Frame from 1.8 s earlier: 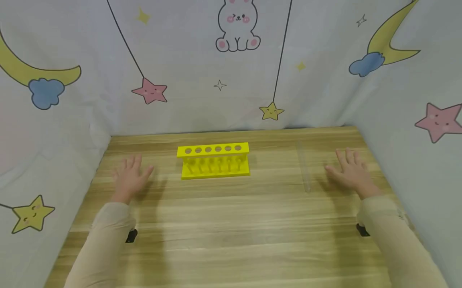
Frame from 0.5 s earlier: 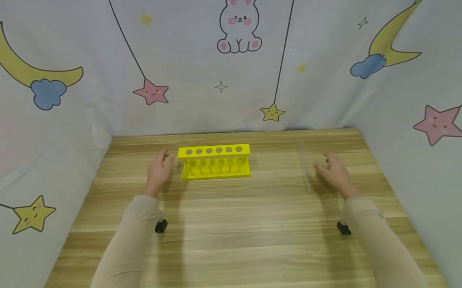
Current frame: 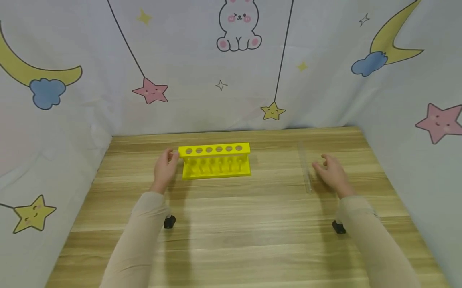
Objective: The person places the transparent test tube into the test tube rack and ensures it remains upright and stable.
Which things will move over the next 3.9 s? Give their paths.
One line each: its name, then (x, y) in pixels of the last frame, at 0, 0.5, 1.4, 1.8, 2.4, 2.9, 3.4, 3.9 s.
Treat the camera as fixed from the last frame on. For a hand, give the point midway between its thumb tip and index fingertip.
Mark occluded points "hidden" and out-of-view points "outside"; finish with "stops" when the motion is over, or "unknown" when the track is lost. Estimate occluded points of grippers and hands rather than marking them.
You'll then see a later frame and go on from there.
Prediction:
left hand: (173, 150) (177, 148) (181, 144) stops
right hand: (312, 158) (310, 158) (304, 155) (302, 155) (299, 153) (298, 152) (298, 153) (298, 157)

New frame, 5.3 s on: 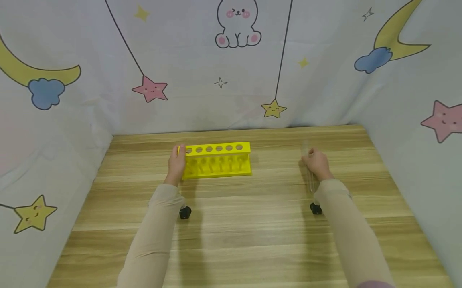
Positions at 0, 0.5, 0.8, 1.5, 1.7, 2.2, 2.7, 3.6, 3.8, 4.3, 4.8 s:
transparent test tube: (308, 164) (309, 164) (310, 163) (311, 159) (311, 159) (310, 158) (310, 156) (307, 153) (305, 153) (306, 149) (306, 145)
right hand: (301, 155) (301, 152) (301, 151) (303, 150) (303, 150) (302, 149) (302, 147) (298, 142) stops

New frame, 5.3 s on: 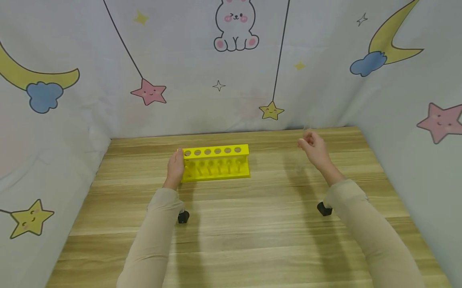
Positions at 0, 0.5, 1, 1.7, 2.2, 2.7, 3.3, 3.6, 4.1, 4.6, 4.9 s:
transparent test tube: (303, 142) (299, 139) (297, 134) (294, 131) (292, 128) (291, 124) (284, 122) (281, 119) (275, 119) (268, 119) (265, 119)
right hand: (295, 140) (293, 136) (290, 133) (285, 132) (284, 130) (281, 125) (275, 121) (272, 118) (267, 116) (260, 118) (255, 118)

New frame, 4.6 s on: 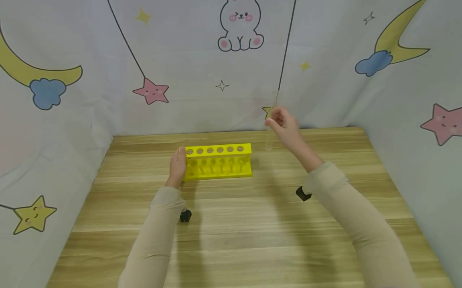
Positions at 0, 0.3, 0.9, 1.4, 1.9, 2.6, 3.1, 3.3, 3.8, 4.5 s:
transparent test tube: (272, 120) (269, 120) (263, 120) (257, 119) (249, 119) (242, 119) (240, 122) (240, 123) (239, 127) (239, 132)
right hand: (263, 119) (259, 119) (253, 118) (247, 117) (240, 117) (233, 117) (231, 118) (231, 119) (231, 121) (231, 126)

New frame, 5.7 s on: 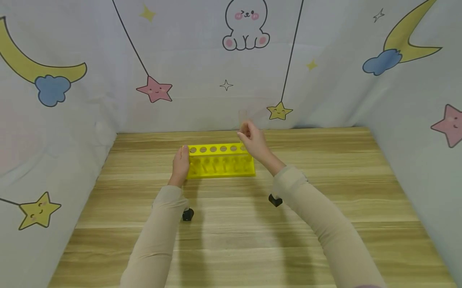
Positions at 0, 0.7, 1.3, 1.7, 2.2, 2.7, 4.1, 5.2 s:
transparent test tube: (243, 138) (244, 141) (244, 143) (244, 144) stops
right hand: (236, 132) (236, 134) (236, 135) (236, 137) (236, 138) stops

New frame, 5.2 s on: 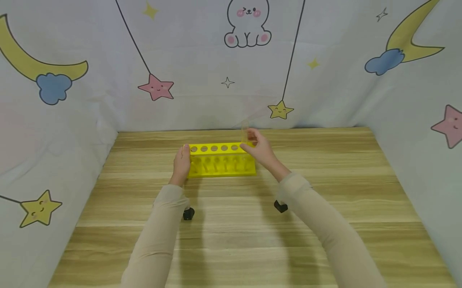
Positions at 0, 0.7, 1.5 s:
right hand: (239, 137) (251, 140) (261, 146)

